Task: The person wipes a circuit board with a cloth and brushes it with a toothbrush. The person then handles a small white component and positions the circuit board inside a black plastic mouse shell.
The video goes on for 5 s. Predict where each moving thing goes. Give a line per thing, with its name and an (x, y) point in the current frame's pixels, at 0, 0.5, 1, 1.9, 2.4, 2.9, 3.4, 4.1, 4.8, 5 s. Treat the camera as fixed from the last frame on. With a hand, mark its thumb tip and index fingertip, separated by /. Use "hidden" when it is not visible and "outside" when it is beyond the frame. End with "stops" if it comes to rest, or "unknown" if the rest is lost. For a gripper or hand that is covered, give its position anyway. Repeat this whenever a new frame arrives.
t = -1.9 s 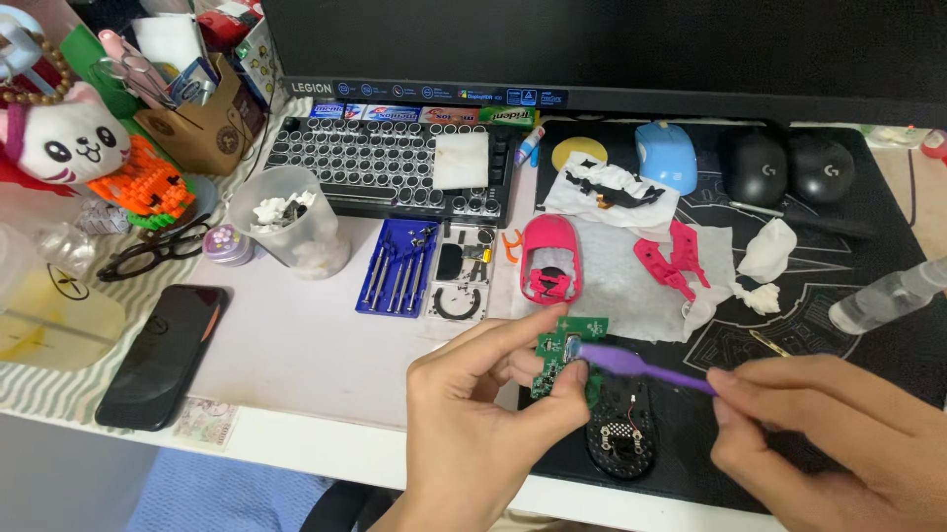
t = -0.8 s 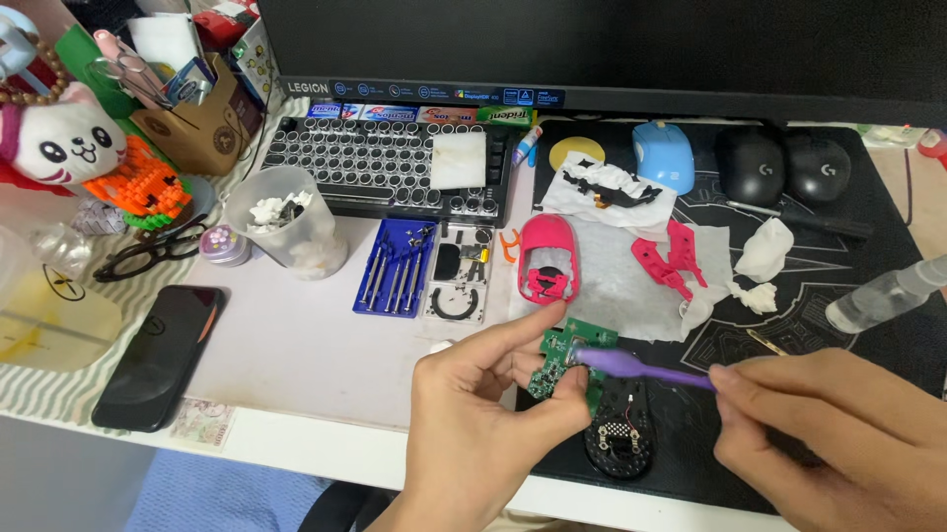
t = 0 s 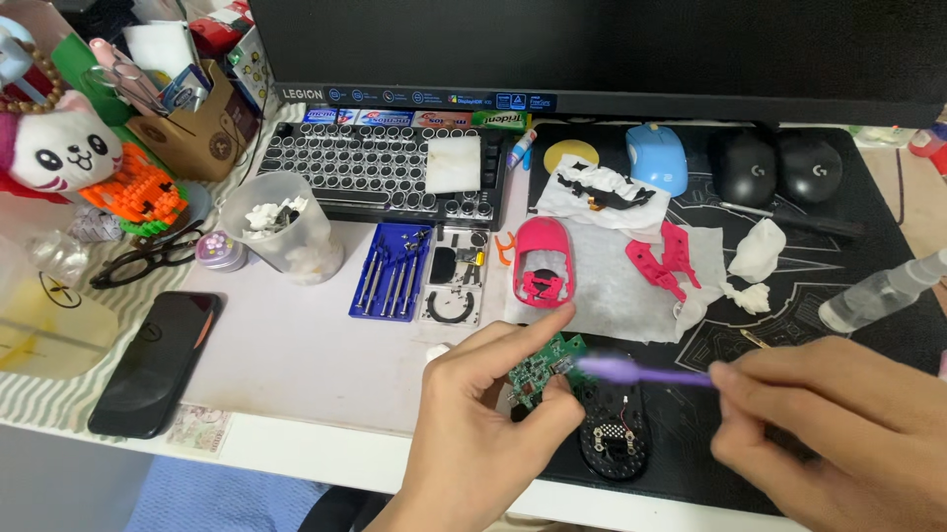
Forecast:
green circuit board: (546, 369) (550, 371) (555, 371) (547, 340) (558, 376) (589, 434) (595, 433) (621, 386) (585, 374) (568, 361)
purple toothbrush: (703, 380) (696, 388) (698, 387) (754, 377) (726, 398) (677, 348) stops
left hand: (562, 387)/(577, 306) (562, 395)/(556, 286) (566, 391)/(552, 289) (539, 340)/(539, 308) (554, 370)/(564, 333) (577, 400)/(591, 351) (574, 381)/(597, 355) (578, 378)/(581, 342) (556, 367)/(551, 333) (546, 364)/(550, 316)
right hand: (723, 373)/(710, 377) (718, 384)/(710, 383) (724, 381)/(714, 385) (756, 393)/(755, 372) (714, 416)/(718, 383) (619, 439)/(600, 409) (630, 450)/(613, 404) (661, 419)/(652, 397) (673, 387)/(661, 381) (657, 399)/(641, 382)

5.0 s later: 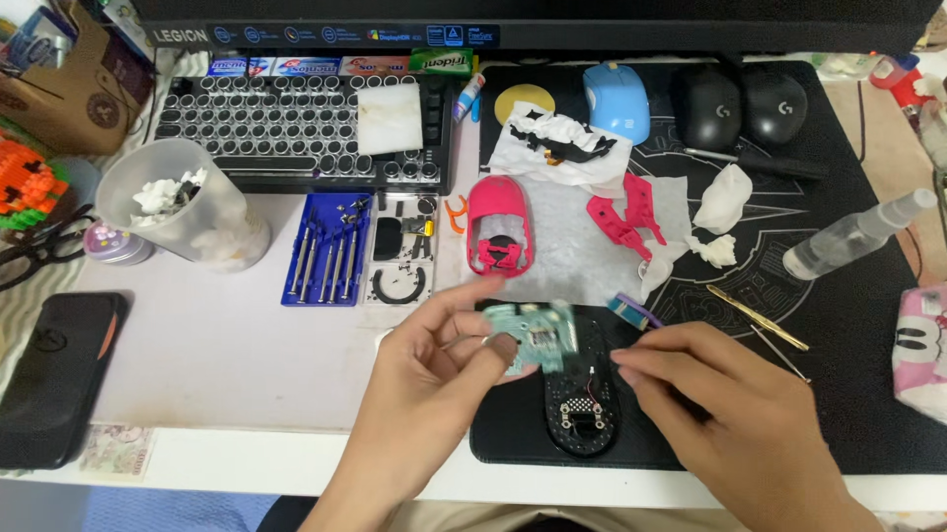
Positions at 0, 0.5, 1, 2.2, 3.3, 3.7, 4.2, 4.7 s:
green circuit board: (533, 337) (552, 332) (545, 318) (548, 339) (595, 341) (583, 357) (592, 358) (594, 359)
left hand: (508, 344)/(511, 288) (527, 340)/(544, 323) (520, 340)/(503, 324) (540, 295)/(534, 241) (637, 476)/(517, 314) (617, 459)/(529, 313) (631, 489)/(543, 326) (564, 371)/(550, 316)
right hand: (631, 371)/(613, 355) (633, 382)/(585, 365) (629, 389)/(601, 376) (652, 384)/(633, 372) (612, 357)/(606, 311) (604, 367)/(596, 329) (611, 367)/(609, 319) (646, 404)/(633, 353)

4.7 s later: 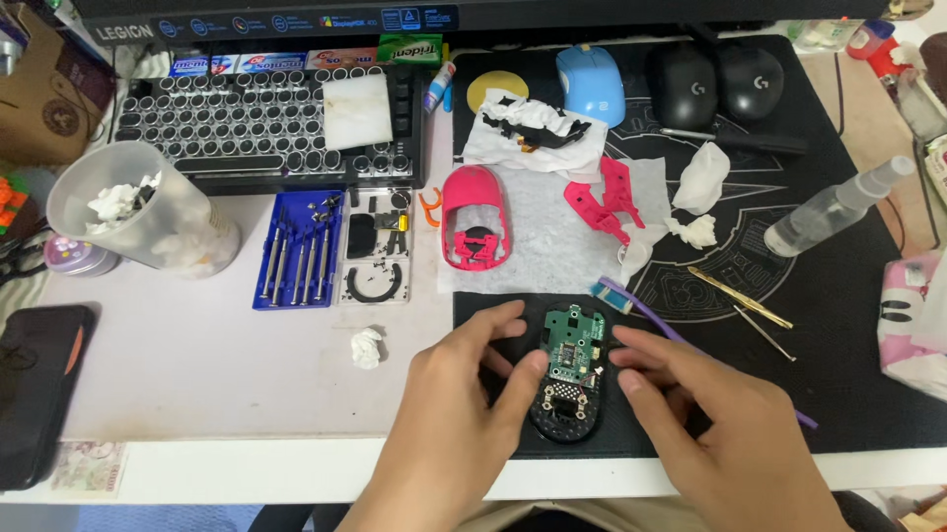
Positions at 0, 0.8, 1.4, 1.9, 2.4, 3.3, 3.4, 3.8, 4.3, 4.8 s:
green circuit board: (571, 344) (552, 347) (556, 376) (532, 335) (502, 337) (505, 340) stops
black plastic mouse base shell: (567, 378) (555, 382) (559, 417) (526, 369) (505, 365) stops
left hand: (541, 358)/(527, 303) (548, 359)/(553, 330) (555, 391)/(583, 360) (515, 341)/(542, 303) (500, 341)/(526, 300) (502, 346)/(531, 309) (503, 345)/(530, 313) (501, 343)/(528, 313) (501, 342)/(528, 317) (503, 342)/(530, 321)
right hand: (627, 388)/(612, 337) (608, 409)/(596, 344) (602, 405)/(592, 347) (564, 356)/(552, 293) (534, 355)/(517, 298) (530, 353)/(520, 299) (532, 353)/(523, 299) (533, 349)/(524, 300) stops

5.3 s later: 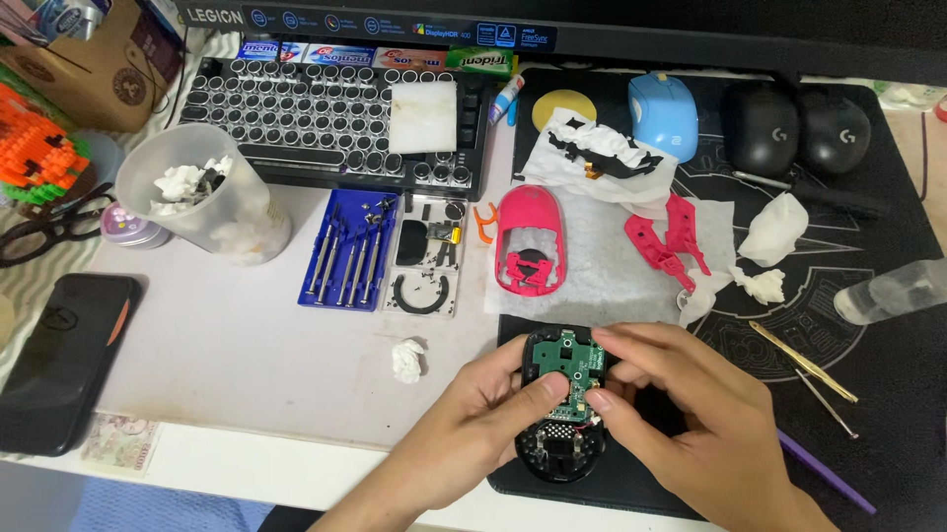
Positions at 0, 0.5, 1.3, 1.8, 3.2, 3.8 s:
green circuit board: (568, 375) (564, 375) (561, 368) (556, 366) (562, 384) (545, 371)
left hand: (562, 380)/(593, 357) (558, 381)/(592, 352) (556, 375)/(587, 349) (557, 372)/(583, 349) (557, 396)/(567, 365) (549, 379)/(565, 365)
right hand: (598, 389)/(596, 337) (595, 391)/(596, 339) (593, 388)/(591, 332) (603, 383)/(590, 335) (619, 393)/(602, 352) outside/(592, 367)

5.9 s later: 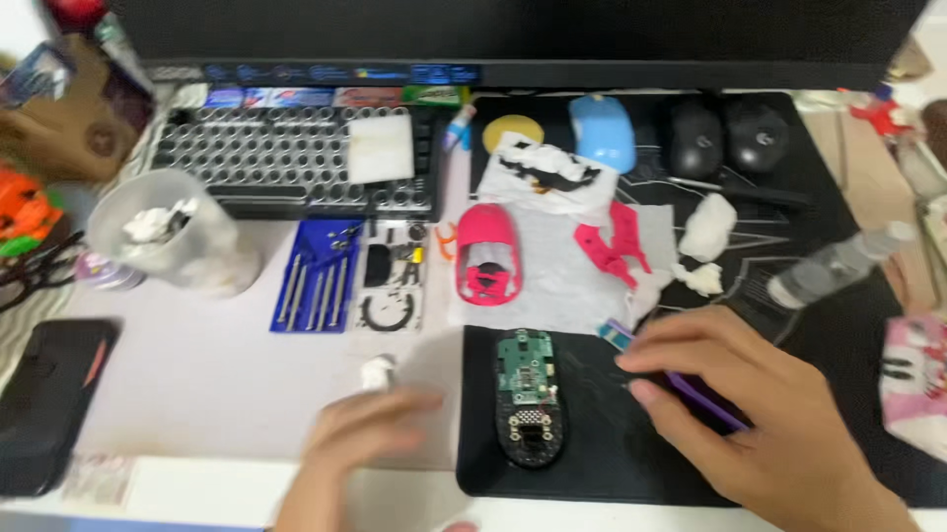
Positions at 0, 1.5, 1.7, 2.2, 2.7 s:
left hand: (482, 510)/(441, 416) (417, 369)/(406, 370) (333, 344)/(333, 331) (316, 328)/(314, 321) (313, 324)/(312, 316)
right hand: (634, 393)/(618, 368) (630, 361)/(590, 350) (645, 353)/(615, 344) (565, 349)/(552, 337) (535, 334)/(532, 326)

